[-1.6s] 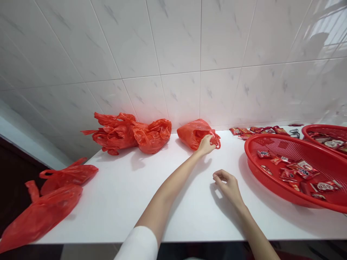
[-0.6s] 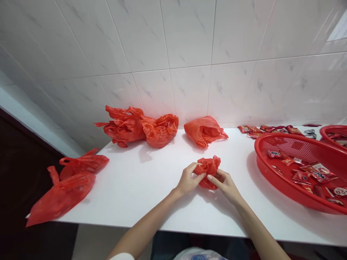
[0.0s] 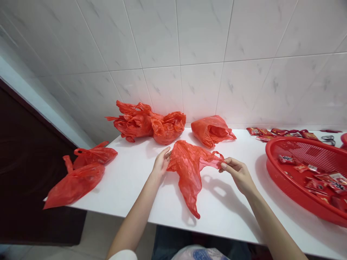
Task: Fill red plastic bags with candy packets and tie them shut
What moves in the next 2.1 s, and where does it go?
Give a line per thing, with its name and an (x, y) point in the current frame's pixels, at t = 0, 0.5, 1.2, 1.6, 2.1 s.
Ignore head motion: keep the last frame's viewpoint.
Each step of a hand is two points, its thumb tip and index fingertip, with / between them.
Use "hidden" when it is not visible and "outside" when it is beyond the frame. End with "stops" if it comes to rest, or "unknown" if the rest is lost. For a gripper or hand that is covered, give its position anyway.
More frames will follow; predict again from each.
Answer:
red plastic bag: (189, 170) (199, 160) (203, 172) (204, 169) (200, 176)
left hand: (173, 148)/(173, 149) (207, 179)/(209, 169) (183, 187)/(176, 184) (191, 194)/(180, 187) (188, 179)/(174, 183)
right hand: (221, 163)/(221, 167) (209, 157)/(219, 164) (238, 154)/(241, 145) (209, 175)/(209, 184) (225, 185)/(221, 180)

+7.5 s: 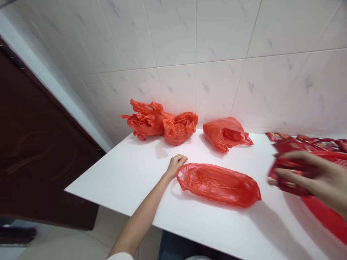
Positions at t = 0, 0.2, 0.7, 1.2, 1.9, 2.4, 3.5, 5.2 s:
handful of red candy packets: hidden (233, 168) (211, 186) (222, 181) stops
long red and gold candy packet: hidden hidden (197, 178) (197, 178) (208, 164) (212, 165) (221, 176) (221, 178)
left hand: (186, 157)/(187, 163) (187, 158)/(187, 163) (187, 156)/(187, 161) (193, 181)/(196, 176) (209, 169)/(210, 169) (213, 163)/(221, 166) (219, 183)/(207, 191) unknown

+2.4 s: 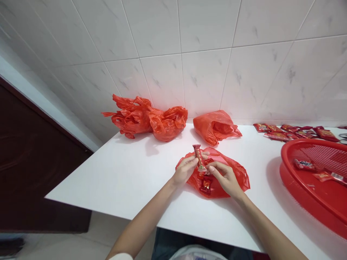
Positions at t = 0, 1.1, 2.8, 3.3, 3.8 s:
long red and gold candy packet: (200, 160) (209, 170) (209, 172) (206, 165) hidden
left hand: (200, 158)/(209, 160) (207, 177)/(195, 186) unknown
right hand: (208, 167)/(204, 170) (215, 162)/(216, 168) (213, 161)/(216, 169) (214, 160)/(215, 165) (212, 173)/(207, 170)

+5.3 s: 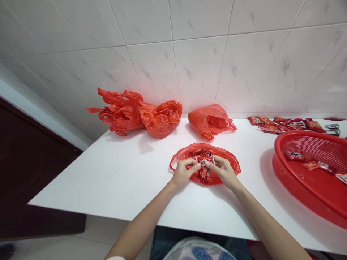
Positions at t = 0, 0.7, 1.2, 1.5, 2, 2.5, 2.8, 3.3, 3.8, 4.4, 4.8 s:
red candy packet with white label: (203, 162) (204, 163) (198, 155) (196, 156) (199, 162) (200, 167) (200, 167) hidden hidden hidden hidden
red candy packet with black lettering: (207, 154) (207, 154) (207, 154) (207, 154) (209, 155) (210, 158) (206, 158) (201, 160) (202, 164) (202, 164) hidden
left hand: (202, 164)/(198, 170) (201, 161)/(198, 169) (195, 155)/(192, 164) (193, 156)/(192, 162) (193, 162)/(194, 157) (193, 161)/(194, 158) (194, 158)/(195, 158) (198, 159)/(198, 157) (190, 158)/(193, 153) (173, 167)/(168, 150) (164, 114)/(157, 91)
right hand: (205, 162)/(205, 166) (207, 159)/(206, 166) (202, 181)/(200, 178) (210, 169)/(206, 167) (207, 159)/(207, 152) (209, 162)/(207, 155) (210, 163)/(205, 153) (203, 163)/(201, 157) (206, 159)/(205, 155) (235, 165)/(231, 153) (252, 133)/(247, 119)

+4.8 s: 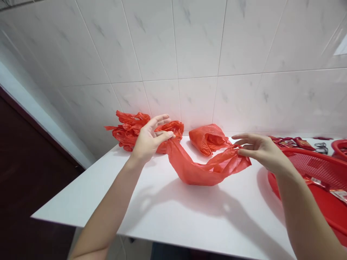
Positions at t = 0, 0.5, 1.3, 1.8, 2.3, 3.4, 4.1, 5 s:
red plastic bag: (205, 168) (196, 168) (207, 161) (202, 166) (198, 171) (199, 165) (203, 178) (204, 170)
left hand: (172, 131)/(168, 116) (202, 142)/(199, 123) (187, 133)/(188, 121) (181, 159)/(179, 147) (176, 147)/(173, 155) (177, 140)/(177, 146) (201, 150)/(194, 159) (174, 136)/(179, 140)
right hand: (237, 146)/(235, 136) (212, 133)/(208, 127) (232, 139)/(220, 144) (225, 139)/(217, 145) (225, 139)/(220, 146) (222, 135)/(220, 146) (198, 158)/(207, 160) (206, 139)/(204, 149)

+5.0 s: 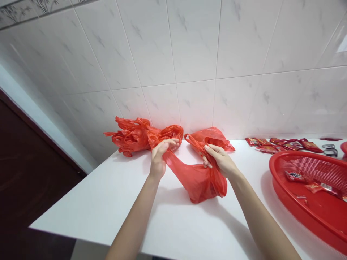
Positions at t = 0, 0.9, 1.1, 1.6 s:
left hand: (171, 143)/(176, 147) (202, 137)/(198, 144) (202, 135)/(204, 138) (204, 134)/(205, 139)
right hand: (204, 145)/(204, 155) (205, 147)/(205, 141) (206, 149)/(205, 150) (213, 146)/(210, 148)

